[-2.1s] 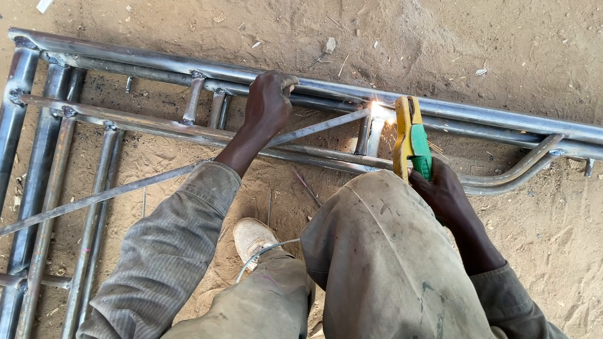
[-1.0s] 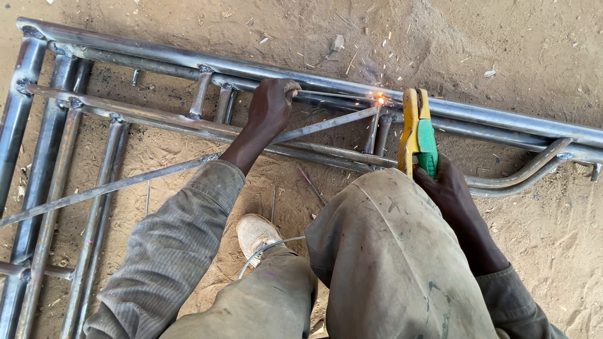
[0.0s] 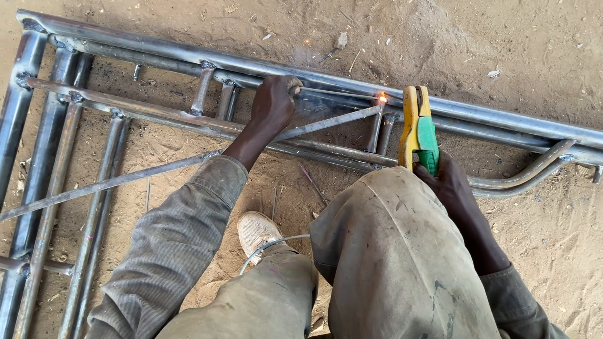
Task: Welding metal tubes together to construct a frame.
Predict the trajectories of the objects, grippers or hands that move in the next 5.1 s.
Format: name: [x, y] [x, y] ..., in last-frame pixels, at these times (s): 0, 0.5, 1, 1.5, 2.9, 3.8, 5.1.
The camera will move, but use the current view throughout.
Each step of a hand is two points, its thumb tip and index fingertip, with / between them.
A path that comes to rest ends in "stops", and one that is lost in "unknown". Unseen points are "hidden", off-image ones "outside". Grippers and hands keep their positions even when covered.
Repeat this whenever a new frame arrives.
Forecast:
yellow and green electrode holder: [418, 131] [412, 131] [415, 129] [409, 131] [406, 130] stops
left hand: [296, 92]/[301, 90] [296, 90]/[302, 90] [295, 91]/[301, 91] [295, 94]/[300, 94] [296, 105]/[298, 105] [294, 109]/[293, 109] [295, 104]/[298, 100]

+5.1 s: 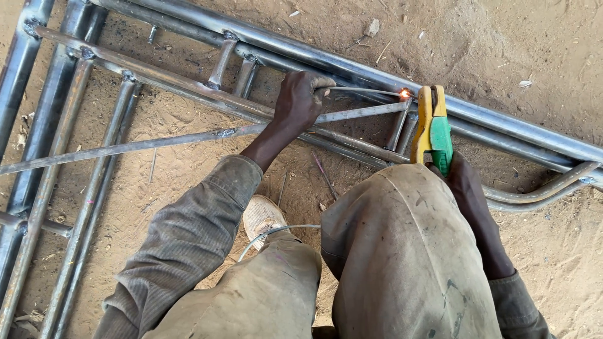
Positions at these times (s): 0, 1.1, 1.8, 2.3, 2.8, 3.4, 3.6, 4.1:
long welding rod: [361, 90] [329, 77] [327, 80] [330, 81] [331, 90] [319, 112] stops
left hand: [324, 92]/[328, 88] [294, 108]/[299, 73] [291, 100]/[297, 76] [291, 102]/[307, 76] [305, 94]/[312, 91] [302, 117]/[310, 116] [305, 119]/[312, 120] [304, 119]/[308, 122]
right hand: [424, 167]/[440, 166] [432, 162]/[447, 170] [442, 168]/[447, 172] [446, 168]/[449, 173] [437, 168]/[446, 173] [426, 167]/[443, 166] [428, 169]/[446, 168] [425, 164]/[443, 167]

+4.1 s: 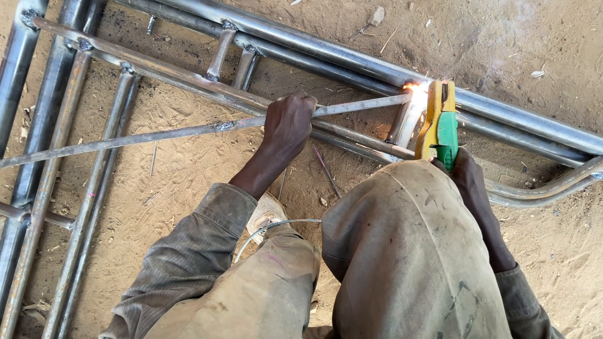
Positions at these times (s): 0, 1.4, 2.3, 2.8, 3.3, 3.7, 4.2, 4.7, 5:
yellow and green electrode holder: [438, 125] [442, 126] [438, 189] [439, 189] [440, 190] [439, 190] [441, 189] stops
long welding rod: [321, 106] [325, 105] [351, 133] [357, 137] [361, 138] stops
left hand: [304, 113]/[309, 116] [302, 110]/[310, 110] [309, 145]/[328, 125] [313, 161]/[335, 129] [315, 158]/[340, 131] [324, 151]/[341, 131] [319, 162]/[343, 132] [318, 157]/[340, 133] [320, 155]/[341, 133]
right hand: [429, 160]/[448, 163] [427, 162]/[445, 166] [437, 200]/[445, 209] [441, 199]/[439, 187] [441, 202]/[446, 207] [441, 200]/[444, 204] [445, 200]/[457, 210] [445, 198]/[454, 210] [449, 198]/[459, 208]

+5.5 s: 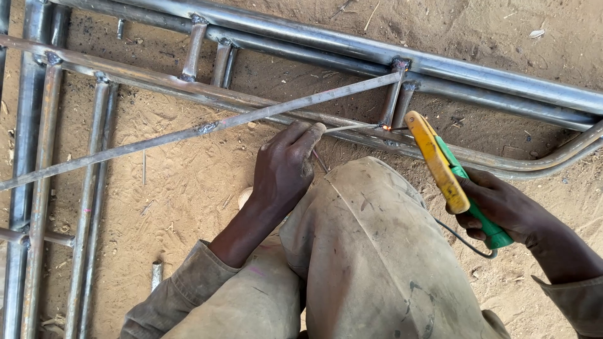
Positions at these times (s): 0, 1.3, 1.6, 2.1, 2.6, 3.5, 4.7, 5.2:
yellow and green electrode holder: [448, 171] [434, 170] [436, 171] [431, 170] [432, 169] [430, 167] [418, 163] [421, 166]
long welding rod: [350, 127] [350, 127] [352, 126] [347, 128] [344, 128] [337, 125] [337, 128] [332, 131]
left hand: [301, 150]/[322, 125] [303, 154]/[323, 124] [303, 148]/[323, 126] [302, 162]/[322, 126] [303, 159]/[325, 127] [297, 152]/[320, 122] [292, 152]/[310, 128] [294, 160]/[309, 130]
right hand: [455, 177]/[449, 192] [436, 182]/[445, 194] [438, 184]/[449, 194] [432, 184]/[445, 192] [432, 180]/[441, 187] [432, 178]/[431, 167] [420, 177]/[429, 183] [421, 178]/[430, 184]

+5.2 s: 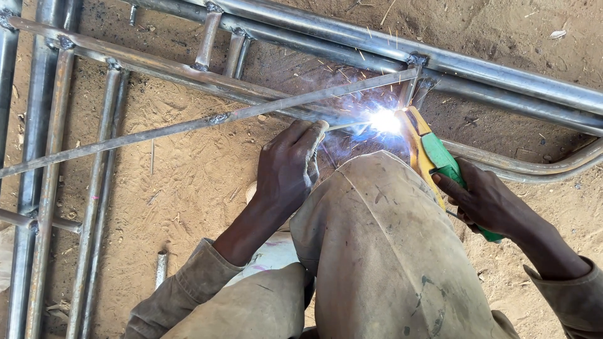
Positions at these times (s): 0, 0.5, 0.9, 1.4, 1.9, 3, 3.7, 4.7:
yellow and green electrode holder: [434, 165] [443, 164] [437, 165] [441, 167] [446, 166] [439, 164] [459, 157] [505, 92]
long welding rod: [348, 125] [357, 126] [357, 127] [361, 127] [361, 125] [366, 127] [365, 119] [206, 110]
left hand: [308, 154]/[325, 123] [314, 145]/[329, 126] [314, 153]/[332, 124] [311, 155]/[332, 128] [309, 152]/[332, 127] [321, 143]/[338, 127] [324, 133]/[333, 121] [159, 103]/[167, 101]
right hand: [435, 177]/[443, 183] [446, 176]/[453, 187] [439, 178]/[445, 184] [442, 179]/[444, 181] [446, 174]/[454, 187] [439, 176]/[450, 192] [465, 166]/[453, 172] [492, 123]/[475, 94]

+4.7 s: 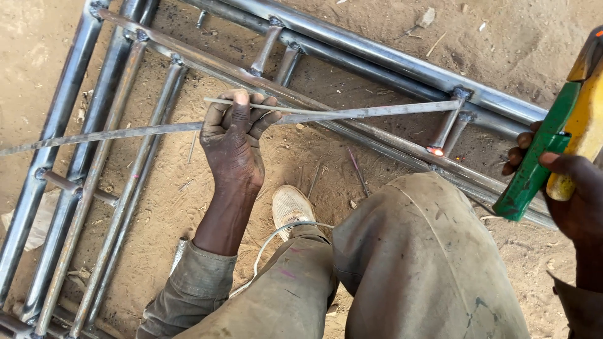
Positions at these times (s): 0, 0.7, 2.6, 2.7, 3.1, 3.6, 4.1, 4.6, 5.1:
yellow and green electrode holder: [563, 132] [449, 112] hidden [586, 214] outside outside outside outside outside
long welding rod: [278, 108] [322, 83] hidden [476, 100] outside outside outside outside outside
short welding rod: [301, 178] [301, 178] [301, 178] [301, 178] [301, 178] [309, 179] [318, 180] [327, 181] [327, 157]
left hand: [241, 96]/[245, 96] [294, 88]/[290, 73] [308, 186]/[308, 186] [311, 189]/[313, 184] [331, 194]/[323, 190] [328, 189]/[323, 198] [328, 193]/[324, 196] [338, 203]/[339, 195] [347, 172]/[351, 167]
right hand: [546, 160]/[530, 130] [438, 128]/[437, 135] unknown

